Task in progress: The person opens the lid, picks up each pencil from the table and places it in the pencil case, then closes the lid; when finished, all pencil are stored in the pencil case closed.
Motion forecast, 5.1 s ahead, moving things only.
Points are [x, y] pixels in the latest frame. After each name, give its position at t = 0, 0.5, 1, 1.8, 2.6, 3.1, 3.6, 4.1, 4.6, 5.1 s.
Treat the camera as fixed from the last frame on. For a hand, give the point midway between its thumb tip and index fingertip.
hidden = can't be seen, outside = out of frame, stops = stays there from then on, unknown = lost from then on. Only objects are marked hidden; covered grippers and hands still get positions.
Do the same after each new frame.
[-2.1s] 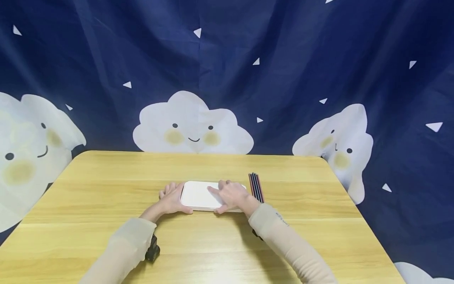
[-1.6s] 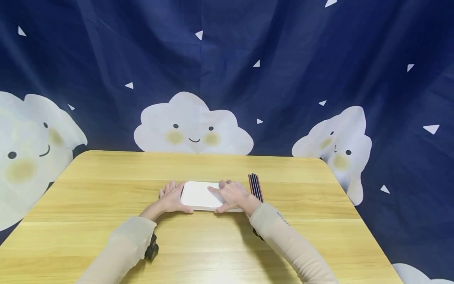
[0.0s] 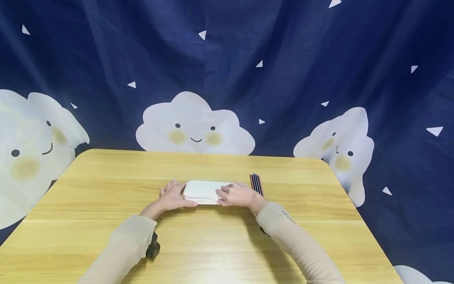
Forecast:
right hand: [217, 197] [215, 201] [215, 201] [217, 188] [241, 170] [240, 174] stops

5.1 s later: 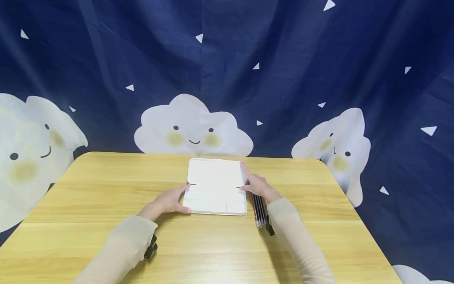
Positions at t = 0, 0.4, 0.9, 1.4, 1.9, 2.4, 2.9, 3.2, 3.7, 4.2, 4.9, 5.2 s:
red pencil: [262, 202] [262, 202] [262, 202] [262, 202] [263, 201] [267, 200] [270, 199] [271, 198] [263, 188] [246, 183] [226, 188] [216, 192]
right hand: [239, 175] [244, 175] [254, 184] [259, 192] [261, 193] [264, 195] [265, 198] [266, 195] [262, 185] [253, 185] [236, 189] [227, 193]

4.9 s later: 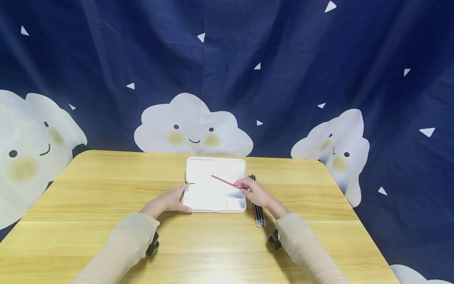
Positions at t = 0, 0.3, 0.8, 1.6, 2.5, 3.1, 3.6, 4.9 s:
red pencil: [232, 185] [224, 189] [216, 193] [211, 195] hidden hidden hidden hidden
right hand: [236, 189] [227, 192] [220, 195] [215, 196] [218, 196] [228, 190] [241, 188] [258, 195]

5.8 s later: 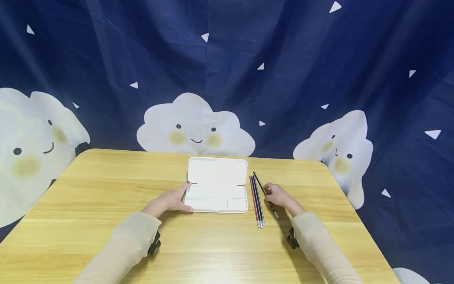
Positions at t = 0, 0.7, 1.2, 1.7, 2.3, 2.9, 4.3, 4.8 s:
dark striped pencil: [265, 194] [268, 195] [266, 185] [250, 174] [226, 181] [214, 191] [213, 197] [213, 197]
right hand: [264, 194] [264, 192] [267, 183] [252, 177] [232, 186] [220, 193] stops

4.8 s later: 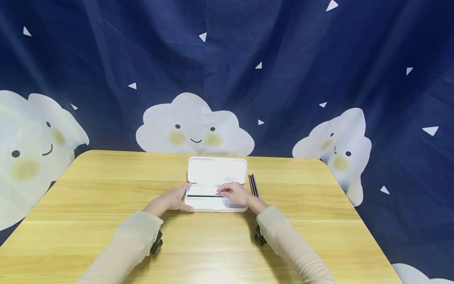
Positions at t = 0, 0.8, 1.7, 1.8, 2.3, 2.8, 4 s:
dark striped pencil: [256, 188] [256, 188] [256, 188] [256, 188] [256, 188] [259, 199] [262, 197]
right hand: [217, 194] [231, 188] [249, 192] [251, 193] [256, 196] stops

